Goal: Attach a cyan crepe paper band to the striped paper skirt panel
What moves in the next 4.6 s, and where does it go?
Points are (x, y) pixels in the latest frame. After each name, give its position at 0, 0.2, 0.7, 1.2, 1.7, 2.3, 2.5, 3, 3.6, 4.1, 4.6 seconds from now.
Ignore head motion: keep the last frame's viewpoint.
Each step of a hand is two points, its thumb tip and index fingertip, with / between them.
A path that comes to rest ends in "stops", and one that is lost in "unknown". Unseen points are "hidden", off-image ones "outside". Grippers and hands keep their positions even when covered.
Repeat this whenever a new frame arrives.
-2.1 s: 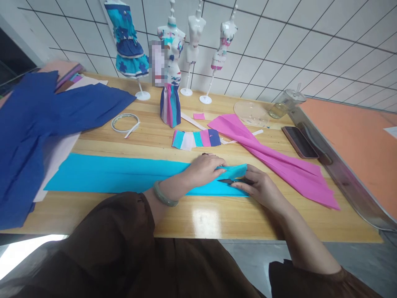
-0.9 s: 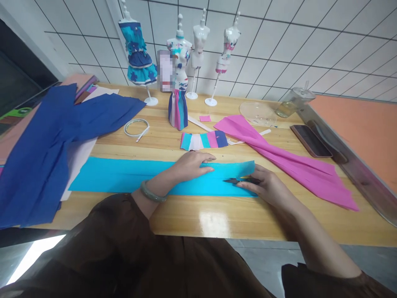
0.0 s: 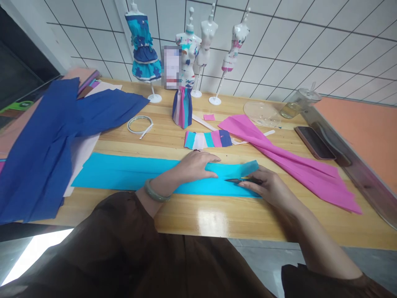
left hand: (217, 176)/(220, 161) (217, 177)/(220, 161) (218, 175)/(220, 162) (217, 173)/(220, 162) (216, 169)/(220, 162) stops
right hand: (243, 185)/(236, 178) (242, 184)/(237, 179) (242, 186)/(236, 179) (237, 185)/(232, 179) (237, 184)/(233, 179) (237, 185)/(243, 191) (238, 185)/(243, 188) (235, 183)/(235, 182) (235, 183)/(232, 178) (235, 183)/(237, 184) (232, 182)/(232, 178)

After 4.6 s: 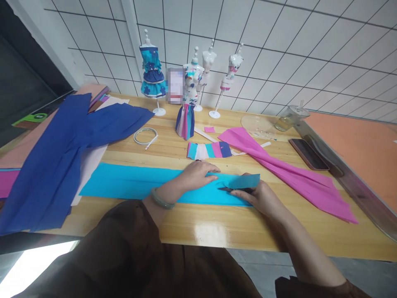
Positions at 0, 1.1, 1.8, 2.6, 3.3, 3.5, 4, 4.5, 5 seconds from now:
small black scissors: (233, 190) (227, 189) (227, 189) (223, 189) (223, 189) (223, 190) (220, 189) stops
long cyan crepe paper sheet: (165, 176) (163, 176) (164, 176) (164, 176) (163, 176) (161, 174) (182, 193) stops
left hand: (218, 178)/(221, 173) (217, 177)/(221, 170) (216, 177)/(220, 171) (217, 177)/(221, 170) (217, 178)/(220, 171) (213, 181)/(218, 171) (209, 184)/(216, 172) stops
right hand: (233, 192)/(233, 188) (231, 191)/(233, 185) (232, 189)/(229, 185) (228, 190)/(231, 185) (228, 190)/(230, 185) (228, 191)/(226, 185) (225, 191)/(226, 182) stops

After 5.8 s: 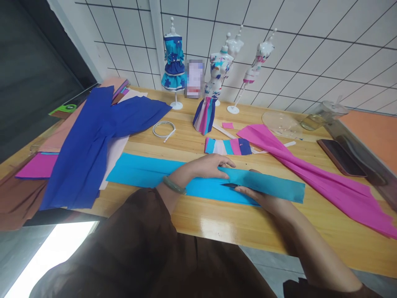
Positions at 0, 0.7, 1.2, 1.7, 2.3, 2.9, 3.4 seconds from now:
right hand: (240, 189)/(241, 172) (240, 187)/(236, 182) (242, 187)/(235, 181) stops

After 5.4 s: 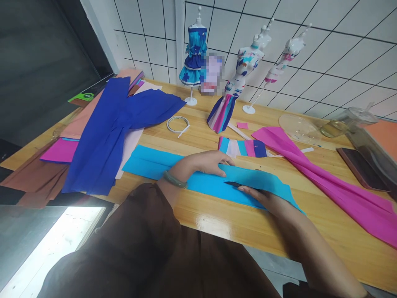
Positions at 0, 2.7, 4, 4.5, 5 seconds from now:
small black scissors: (237, 185) (257, 197) (265, 201) stops
long cyan crepe paper sheet: (205, 183) (230, 195) (243, 197) stops
left hand: (224, 177)/(237, 169) (233, 183)/(226, 180) (244, 183)/(242, 183) stops
right hand: (241, 186)/(240, 173) (266, 198)/(260, 191) (269, 205)/(264, 204) stops

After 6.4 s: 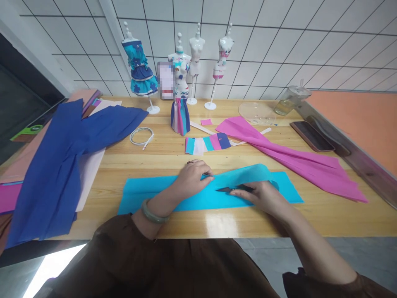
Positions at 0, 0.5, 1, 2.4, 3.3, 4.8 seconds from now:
small black scissors: (233, 190) (232, 189) (232, 189) (225, 189) (222, 190) (221, 191)
right hand: (233, 193)/(230, 192) (233, 192)/(232, 193) (232, 192)/(238, 198) (223, 193)/(222, 190) (221, 193)/(223, 188) (221, 195)/(221, 189)

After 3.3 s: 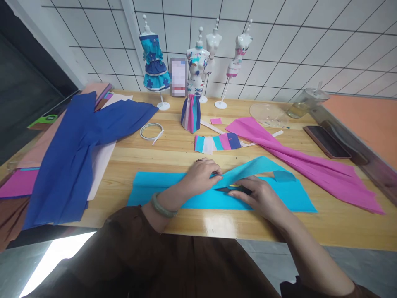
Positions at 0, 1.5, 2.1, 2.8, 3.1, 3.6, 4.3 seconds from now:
small black scissors: (231, 190) (229, 191) (226, 190) stops
left hand: (222, 178)/(220, 177) (222, 177)/(220, 176) (222, 177)/(220, 176) (217, 176)/(223, 164) (200, 178)/(203, 173) (194, 187)/(197, 184) (194, 187)/(198, 184)
right hand: (231, 193)/(231, 188) (230, 195)/(229, 189) (227, 194)/(225, 188) stops

